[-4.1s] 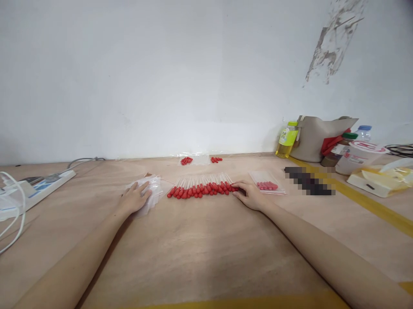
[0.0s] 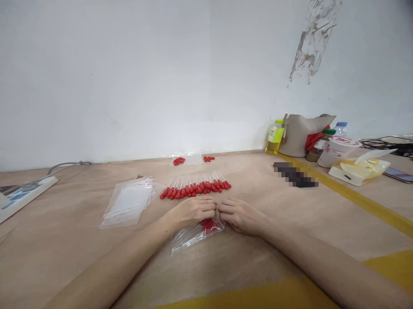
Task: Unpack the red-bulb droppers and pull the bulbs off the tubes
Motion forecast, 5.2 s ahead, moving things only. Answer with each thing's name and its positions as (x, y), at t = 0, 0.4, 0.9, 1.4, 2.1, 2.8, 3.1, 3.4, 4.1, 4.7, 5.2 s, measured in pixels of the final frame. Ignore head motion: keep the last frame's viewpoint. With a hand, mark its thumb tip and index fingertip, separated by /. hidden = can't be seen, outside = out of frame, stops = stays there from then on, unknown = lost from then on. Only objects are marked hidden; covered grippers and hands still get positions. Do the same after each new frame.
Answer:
clear zip bag with red seal: (199, 230) (203, 226) (203, 218) stops
pair of red-bulb droppers: hidden hidden hidden hidden hidden (213, 213) (231, 204) (253, 173) (230, 181) (231, 183) (231, 184)
left hand: (215, 212)/(210, 218) (213, 206)/(216, 207) (192, 234)/(201, 212) (194, 229)/(201, 212) (193, 226)/(200, 214) stops
right hand: (223, 217)/(221, 222) (223, 211)/(218, 215) (217, 214)/(209, 207) (218, 226)/(215, 215) (217, 225)/(216, 218) (220, 216)/(221, 214) (238, 201)/(236, 199) (261, 173)/(260, 173) (227, 186)/(228, 184) (233, 191)/(232, 183) (231, 193)/(234, 183)

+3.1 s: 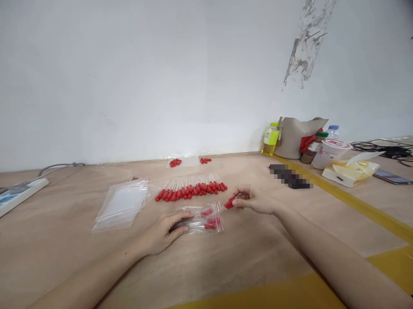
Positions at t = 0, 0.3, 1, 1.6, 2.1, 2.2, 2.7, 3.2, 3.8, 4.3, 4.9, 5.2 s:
pair of red-bulb droppers: (226, 206) (248, 175) (225, 183) stops
pair of red-bulb droppers: hidden hidden hidden hidden hidden hidden (202, 221) (210, 220) (244, 183) (231, 180) (231, 184) (229, 185)
right hand: (233, 203)/(232, 201) (256, 175)/(256, 175) (223, 188)/(224, 186) (229, 193)/(228, 185) (227, 196)/(230, 185) (227, 193)/(232, 182) (213, 228)/(209, 220) (216, 227)/(214, 221) (251, 178)/(249, 177) (235, 184)/(230, 180) (230, 194)/(231, 180) (229, 193)/(229, 192)

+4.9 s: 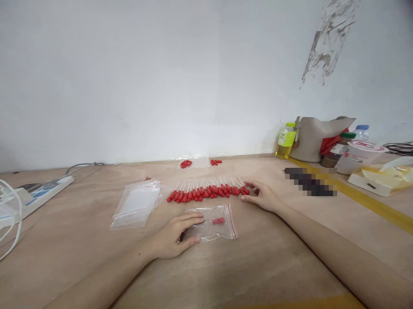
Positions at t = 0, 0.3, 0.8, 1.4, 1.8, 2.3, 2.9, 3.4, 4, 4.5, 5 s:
clear zip bag with red seal: (212, 223) (212, 223) (209, 226) (212, 224) (212, 227) (209, 228) (201, 233) (140, 200) (132, 200) (120, 206) (120, 206)
red-bulb dropper: (214, 221) (214, 221) (215, 222) (240, 198) (246, 179) (243, 187) stops
left hand: (199, 240)/(207, 220) (199, 240)/(207, 220) (200, 240)/(207, 219) (193, 238)/(201, 221) (193, 238)/(201, 221) (194, 235)/(201, 222) (189, 221)/(185, 222) (125, 205)/(123, 201) (157, 200)/(159, 195) (175, 200)/(174, 195) (175, 198)/(175, 194)
right hand: (243, 197)/(243, 182) (242, 196)/(241, 195) (221, 237)/(219, 223) (247, 193)/(245, 193) (249, 181)/(250, 180) (240, 190)/(242, 187) (249, 187)/(249, 189) stops

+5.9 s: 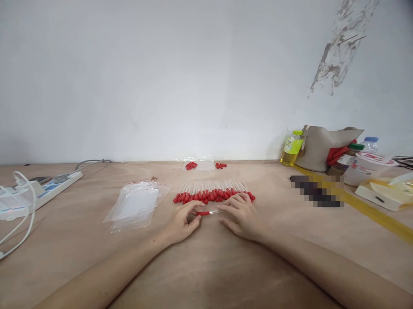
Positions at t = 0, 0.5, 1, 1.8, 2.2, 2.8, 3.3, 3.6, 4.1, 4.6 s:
red dropper bulb: (203, 214) (204, 217) (205, 224) (176, 210) stops
clear dropper tube: (216, 211) (215, 216) (214, 224) (220, 209) (216, 217) stops
red dropper bulb: hidden hidden hidden hidden (176, 200) (176, 198) (177, 190) (197, 207) (207, 223) (205, 228)
clear dropper tube: hidden hidden hidden hidden (183, 188) (182, 188) (182, 182) (206, 195) (218, 222) (214, 228)
left hand: (199, 217)/(204, 206) (208, 222)/(210, 216) (206, 222)/(201, 228) (178, 211)/(177, 211) (178, 212)/(172, 210) (182, 196)/(177, 199) (177, 189)/(174, 193) (194, 210)/(192, 210) (199, 225)/(200, 223) (207, 228)/(204, 227)
right hand: (221, 220)/(217, 209) (218, 217)/(219, 220) (217, 222)/(218, 225) (224, 211)/(223, 214) (210, 223)/(211, 214) (212, 227)/(212, 208) (227, 212)/(227, 201) (226, 216)/(227, 193) (223, 220)/(218, 219) (220, 226)/(217, 227)

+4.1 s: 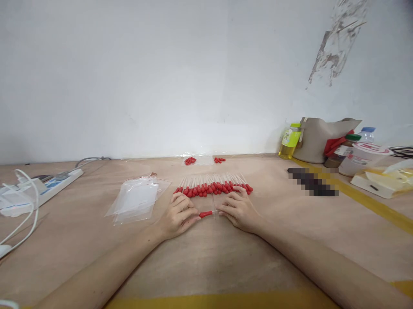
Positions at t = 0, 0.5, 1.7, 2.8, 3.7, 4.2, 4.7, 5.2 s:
red dropper bulb: (205, 214) (203, 218) (169, 205) stops
clear dropper tube: (216, 212) (212, 218) (218, 202) (213, 207) stops
red dropper bulb: hidden (176, 193) (176, 193) (179, 188) (201, 207) (204, 213) (187, 207) (160, 195)
clear dropper tube: hidden hidden (183, 182) (185, 180) (212, 207) (213, 213) (224, 205) (221, 201)
left hand: (198, 216)/(199, 214) (206, 219)/(203, 218) (174, 200)/(171, 201) (190, 189)/(182, 192) (195, 210)/(198, 208) (204, 215)/(205, 214) (188, 209)/(193, 210) (165, 196)/(162, 194)
right hand: (221, 211)/(217, 210) (218, 216)/(216, 217) (221, 204)/(220, 207) (214, 226)/(210, 206) (216, 212)/(212, 202) (218, 213)/(216, 215) (228, 205)/(227, 209) (226, 201)/(226, 204)

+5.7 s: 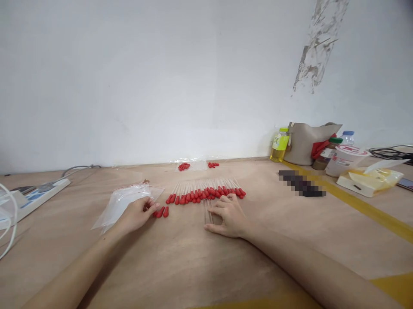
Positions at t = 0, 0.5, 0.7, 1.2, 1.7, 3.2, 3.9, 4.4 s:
red dropper bulb: (168, 200) (169, 199) (169, 199) (164, 182) (203, 213) (157, 208) hidden hidden
clear dropper tube: (174, 189) (175, 189) (175, 189) (173, 175) (212, 213) (212, 207) (212, 212) (212, 212)
red-bulb dropper: (174, 196) (174, 196) (174, 196) (174, 196) (174, 196) (174, 196) (175, 196) (183, 186)
left hand: (159, 204)/(153, 211) (172, 196)/(165, 201) (175, 198)/(165, 205) (163, 182)/(159, 186) (200, 213)/(199, 215) (161, 203)/(156, 203) (178, 199)/(168, 206) (179, 190)/(175, 192)
right hand: (206, 228)/(210, 215) (207, 225)/(210, 213) (207, 226)/(209, 212) (213, 209)/(213, 199) (216, 216)/(213, 211) (215, 209)/(214, 211) (216, 208)/(211, 202) (221, 202)/(220, 188)

